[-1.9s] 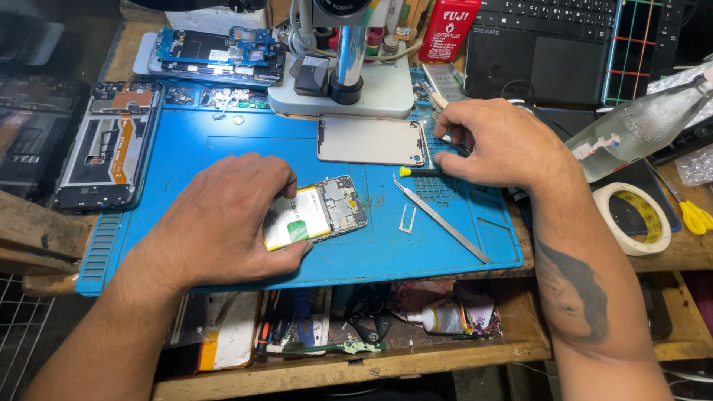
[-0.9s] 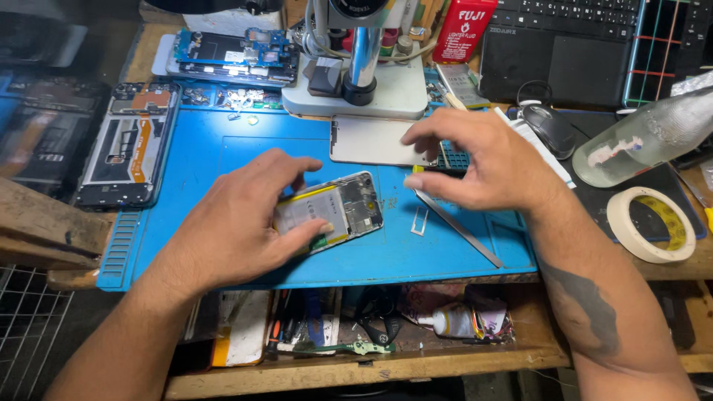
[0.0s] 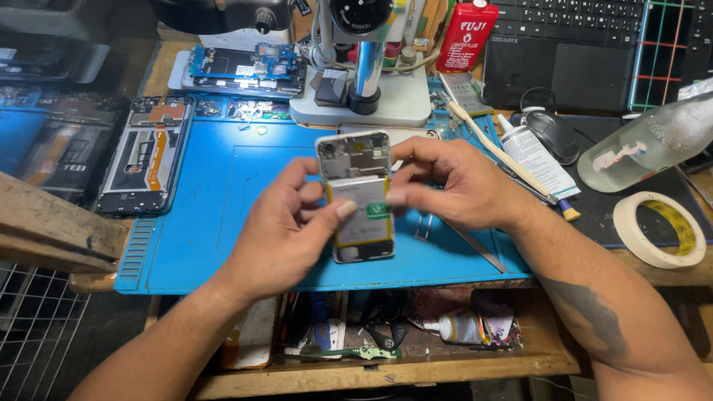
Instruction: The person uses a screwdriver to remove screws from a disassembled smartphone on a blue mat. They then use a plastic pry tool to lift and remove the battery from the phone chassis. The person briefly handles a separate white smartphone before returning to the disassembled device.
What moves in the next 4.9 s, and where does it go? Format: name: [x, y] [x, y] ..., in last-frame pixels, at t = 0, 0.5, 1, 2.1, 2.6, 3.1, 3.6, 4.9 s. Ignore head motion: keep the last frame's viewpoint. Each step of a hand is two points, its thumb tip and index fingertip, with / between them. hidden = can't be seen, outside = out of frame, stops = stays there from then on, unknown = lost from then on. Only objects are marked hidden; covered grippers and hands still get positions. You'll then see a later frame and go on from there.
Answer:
opened Oppo smartphone with exposed battery: [358, 198] [297, 152] [314, 165] [323, 171] [327, 174] [329, 175] [330, 177] [323, 185]
slim metal craft knife: [517, 182] [517, 182] [517, 182] [517, 182] [517, 182] [517, 182] [517, 182] [370, 175]
left hand: [348, 206]/[344, 176] [286, 156]/[288, 130] [290, 161]/[303, 139] [295, 166]/[318, 145] [319, 173]/[331, 150] [325, 177]/[332, 148] [334, 184]/[336, 150] [336, 194]/[332, 150]
right hand: [402, 190]/[384, 164] [418, 192]/[415, 183] [396, 214]/[394, 200] [456, 205]/[472, 207] outside outside [559, 390]/[558, 351] [383, 185]/[377, 172]

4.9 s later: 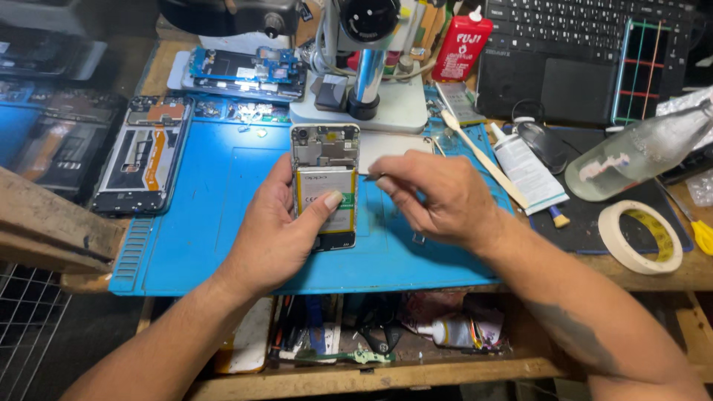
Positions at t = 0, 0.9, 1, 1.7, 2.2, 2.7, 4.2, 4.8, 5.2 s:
slim metal craft knife: [377, 177] [364, 187] [364, 188] [362, 190] [360, 193] stops
right hand: [383, 188]/[378, 175] [370, 189]/[379, 191] [370, 190]/[379, 192] [369, 192]/[377, 194] [368, 192]/[377, 194] [368, 194]/[378, 195] [368, 193]/[376, 194] [367, 197]/[376, 199] [368, 199]/[376, 199]

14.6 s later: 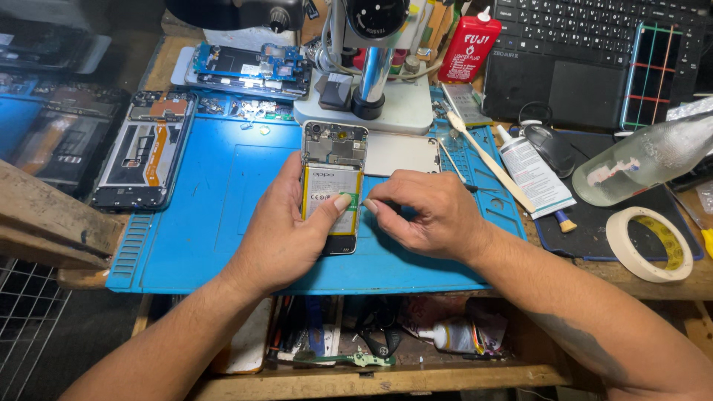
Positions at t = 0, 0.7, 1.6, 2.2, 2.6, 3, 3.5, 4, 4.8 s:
slim metal craft knife: [363, 203] [365, 201] [361, 219] [361, 223] stops
right hand: [373, 205]/[376, 200] [373, 209]/[375, 203] [368, 222]/[371, 218] [369, 228]/[371, 221] stops

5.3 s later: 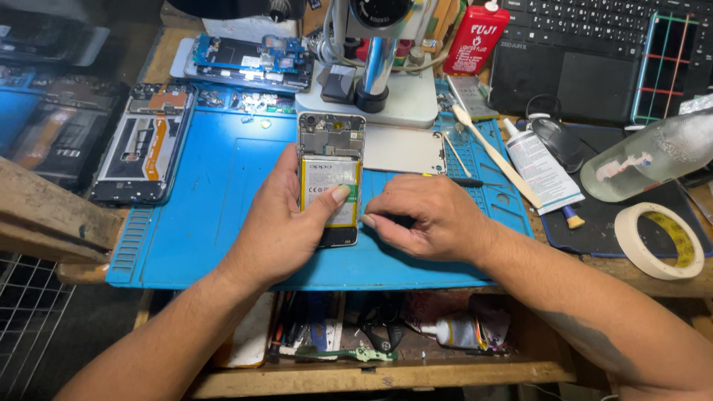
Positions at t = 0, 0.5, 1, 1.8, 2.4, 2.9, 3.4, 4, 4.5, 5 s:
opened Oppo smartphone with exposed battery: [330, 180] [329, 180] [329, 180] [322, 179] [307, 181] stops
slim metal craft knife: [362, 218] [361, 221] [363, 222] [369, 204] [354, 217] [352, 216] [352, 226] [352, 218] [352, 215] [356, 196]
left hand: [344, 189]/[337, 149] [343, 189]/[337, 149] [345, 190]/[337, 147] [333, 189]/[329, 144] [308, 211]/[294, 155] [305, 208]/[292, 158] [306, 208]/[292, 165] [308, 210]/[298, 155] [311, 210]/[299, 158] [311, 211]/[300, 163]
right hand: [370, 224]/[372, 217] [371, 227]/[373, 219] [372, 226]/[373, 219] [378, 210]/[376, 200] [361, 223]/[362, 211] [360, 221]/[363, 213] [360, 226]/[363, 216] [360, 220]/[361, 211] [359, 218]/[361, 209] [363, 206]/[365, 199]

